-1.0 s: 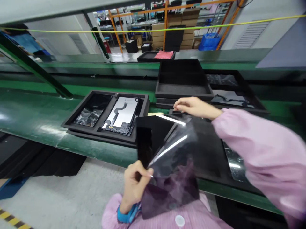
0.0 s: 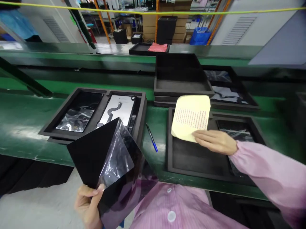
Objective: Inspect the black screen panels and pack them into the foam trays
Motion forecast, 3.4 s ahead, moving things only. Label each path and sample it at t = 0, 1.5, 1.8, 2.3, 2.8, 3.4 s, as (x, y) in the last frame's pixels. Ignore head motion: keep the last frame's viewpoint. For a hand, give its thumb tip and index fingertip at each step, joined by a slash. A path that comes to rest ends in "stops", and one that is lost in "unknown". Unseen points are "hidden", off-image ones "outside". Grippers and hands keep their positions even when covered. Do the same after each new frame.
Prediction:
black screen panel with protective film: (114, 170) (166, 172) (177, 173) (178, 178) (188, 179) (196, 172)
yellow sticker sheet: (191, 118) (202, 140) (261, 159) stops
left hand: (105, 183)/(95, 199) (144, 183)/(137, 191) (157, 180)/(126, 153) (160, 175)/(147, 151) (166, 175)/(149, 151) (171, 175)/(160, 146)
right hand: (203, 143)/(196, 144) (196, 123)/(199, 117) (197, 138)/(214, 122) (160, 126)/(177, 124) (182, 123)/(193, 119) (208, 110)/(202, 120)

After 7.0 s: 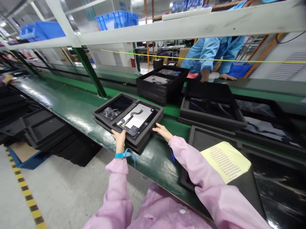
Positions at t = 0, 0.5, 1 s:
yellow sticker sheet: (226, 162) (224, 163) (220, 158)
right hand: (151, 127)/(152, 125) (210, 157)/(205, 150) (243, 150)/(236, 142)

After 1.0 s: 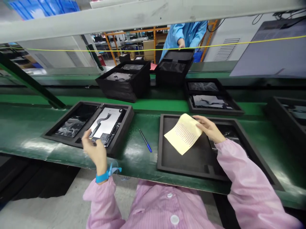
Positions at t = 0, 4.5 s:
black screen panel with protective film: (232, 140) (178, 155)
right hand: (195, 123)/(192, 117) (197, 191)/(181, 179)

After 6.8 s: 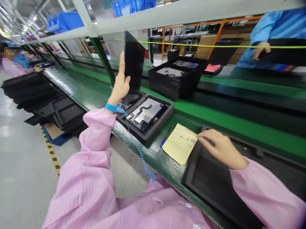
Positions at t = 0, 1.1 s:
black screen panel with protective film: (134, 64) (126, 100)
blue ballpoint pen: (166, 137) (186, 126)
left hand: (129, 82)/(125, 54) (131, 104)/(129, 100)
right hand: (199, 139)/(197, 138) (179, 123)/(182, 125)

